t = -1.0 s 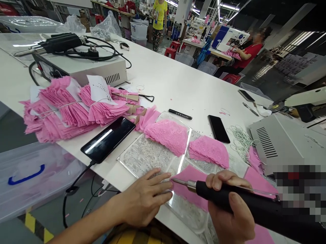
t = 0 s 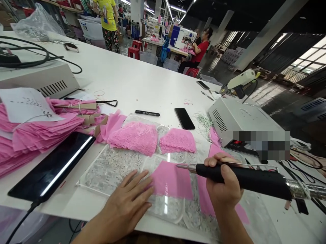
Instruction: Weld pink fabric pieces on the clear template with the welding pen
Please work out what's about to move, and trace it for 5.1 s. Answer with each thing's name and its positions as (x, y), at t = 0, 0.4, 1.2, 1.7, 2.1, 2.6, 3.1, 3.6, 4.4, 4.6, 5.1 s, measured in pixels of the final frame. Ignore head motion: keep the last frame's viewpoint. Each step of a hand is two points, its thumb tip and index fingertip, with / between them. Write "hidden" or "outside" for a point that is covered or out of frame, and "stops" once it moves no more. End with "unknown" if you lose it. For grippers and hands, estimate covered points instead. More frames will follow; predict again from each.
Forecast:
black welding pen: (247, 179) (237, 176) (248, 177) (269, 183) (267, 181) (275, 190) (273, 189) (283, 209) (284, 209) (285, 209) (304, 209)
left hand: (148, 198)/(157, 190) (148, 198)/(157, 190) (147, 197)/(158, 189) (146, 197)/(158, 189) (146, 197)/(157, 189) (146, 198)/(158, 189) (145, 197)/(157, 190) (146, 198)/(157, 191) (146, 198)/(159, 190) (146, 198)/(158, 190) (192, 218)/(200, 209)
right hand: (222, 166)/(222, 164) (215, 164)/(215, 160) (221, 163)/(221, 162) (240, 166)/(240, 165) (235, 165)/(235, 166) (245, 175)/(245, 172) (244, 176)/(244, 174) (253, 192)/(252, 187) (253, 193)/(250, 189) (258, 195)/(255, 190) (269, 188)/(269, 185)

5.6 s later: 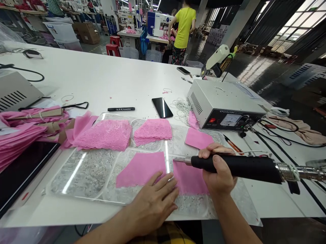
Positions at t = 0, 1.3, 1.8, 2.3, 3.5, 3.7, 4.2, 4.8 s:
black welding pen: (241, 167) (252, 184) (252, 188) (260, 187) (277, 179) (271, 177) (294, 182) (294, 183)
left hand: (178, 204)/(181, 191) (176, 217)/(182, 203) (175, 217)/(182, 204) (174, 216)/(182, 203) (173, 214)/(183, 201) (171, 213)/(182, 200) (167, 211)/(181, 200) (168, 209)/(182, 198)
right hand: (214, 156)/(215, 154) (229, 174)/(226, 169) (227, 178)/(224, 172) (233, 174)/(231, 169) (246, 163)/(246, 160) (241, 163)/(242, 162) (261, 165)/(261, 164) (262, 167)/(262, 165)

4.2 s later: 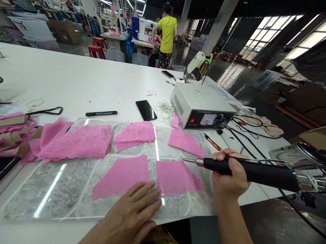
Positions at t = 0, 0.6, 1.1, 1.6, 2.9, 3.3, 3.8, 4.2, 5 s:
black welding pen: (253, 172) (252, 174) (260, 183) (275, 191) (296, 212) (305, 218) (294, 217) (293, 219) (292, 215)
left hand: (149, 218)/(163, 203) (150, 216)/(164, 202) (151, 217)/(165, 203) (152, 217)/(165, 202) (151, 215)/(165, 203) (150, 215)/(164, 203) (191, 215)/(192, 212) (208, 225)/(209, 203) (209, 226)/(211, 203)
right hand: (229, 160)/(229, 159) (230, 161)/(230, 160) (238, 170)/(238, 167) (250, 176)/(249, 173) (268, 192)/(265, 188) (277, 197)/(276, 194) (276, 203)/(276, 198) (271, 201)/(271, 195) (269, 197)/(268, 196)

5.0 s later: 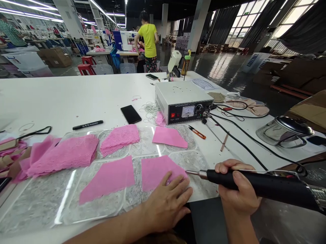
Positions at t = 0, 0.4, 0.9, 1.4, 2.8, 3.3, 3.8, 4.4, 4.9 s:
black welding pen: (260, 186) (269, 190) (224, 183) stops
pink lace-backed fabric piece: (110, 178) (110, 178) (110, 178) (110, 178) (110, 181) (66, 144) hidden hidden hidden
pink lace-backed fabric piece: (160, 171) (160, 171) (154, 171) (121, 176) (101, 182) (64, 141) hidden hidden hidden
pink lace piece: hidden hidden hidden hidden hidden hidden (124, 140) (124, 140) (117, 179)
left hand: (192, 212)/(193, 191) (187, 198)/(187, 190) (185, 179)/(184, 174) (97, 168)/(100, 170) (79, 191)/(81, 194) (41, 152)/(43, 150) (98, 152)/(99, 148) (112, 141)/(113, 136) (69, 202)/(68, 210)
right hand: (234, 173)/(234, 172) (246, 176)/(250, 174) unknown

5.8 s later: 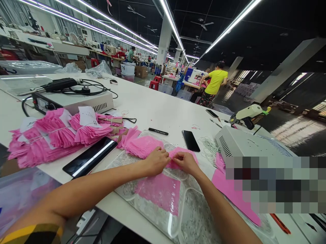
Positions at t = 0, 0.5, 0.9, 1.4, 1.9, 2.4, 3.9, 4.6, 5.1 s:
pink lace piece: (181, 156) (180, 156) (183, 156) (202, 158) (223, 184) (231, 208) (211, 220) stops
plain pink fabric piece: hidden hidden hidden hidden hidden hidden (231, 185) (227, 184) (216, 206)
plain pink fabric piece: hidden hidden hidden hidden hidden hidden (234, 185) (230, 183) (219, 205)
left hand: (163, 162)/(167, 163) (165, 160)/(169, 160) (167, 162)/(166, 161) (206, 174)/(192, 163) (199, 170)/(195, 166) (200, 184)/(198, 178) (221, 181)/(219, 175) (225, 178)/(223, 174) (209, 200)/(206, 198)
right hand: (171, 157)/(171, 155) (173, 155)/(172, 154) (192, 147)/(191, 150) (217, 154)/(216, 157) (242, 198)/(234, 199) (251, 216)/(241, 216) (248, 201)/(241, 198) (237, 198)/(235, 193) (237, 226)/(229, 222)

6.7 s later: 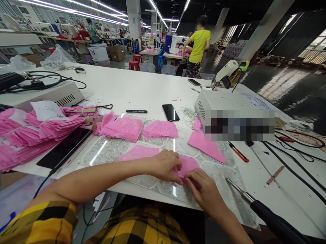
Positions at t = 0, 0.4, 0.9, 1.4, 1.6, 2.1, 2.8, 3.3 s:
plain pink fabric piece: (187, 167) (178, 173) stops
plain pink fabric piece: (187, 165) (188, 169) (160, 156) (155, 159) (153, 160) (144, 159) (141, 160) (146, 158)
left hand: (181, 184)/(178, 173) (178, 169)/(180, 174) (156, 139)/(159, 154) (151, 155)/(147, 157) (148, 155)/(146, 157) (136, 155)/(131, 162) (127, 164)/(122, 167) (142, 172)/(152, 160)
right hand: (187, 177)/(186, 182) (198, 174)/(195, 173) (158, 148)/(153, 151) (167, 149)/(165, 150) (167, 153)/(166, 156) (160, 148)/(157, 152) (154, 160)/(149, 159) (192, 160)/(188, 155)

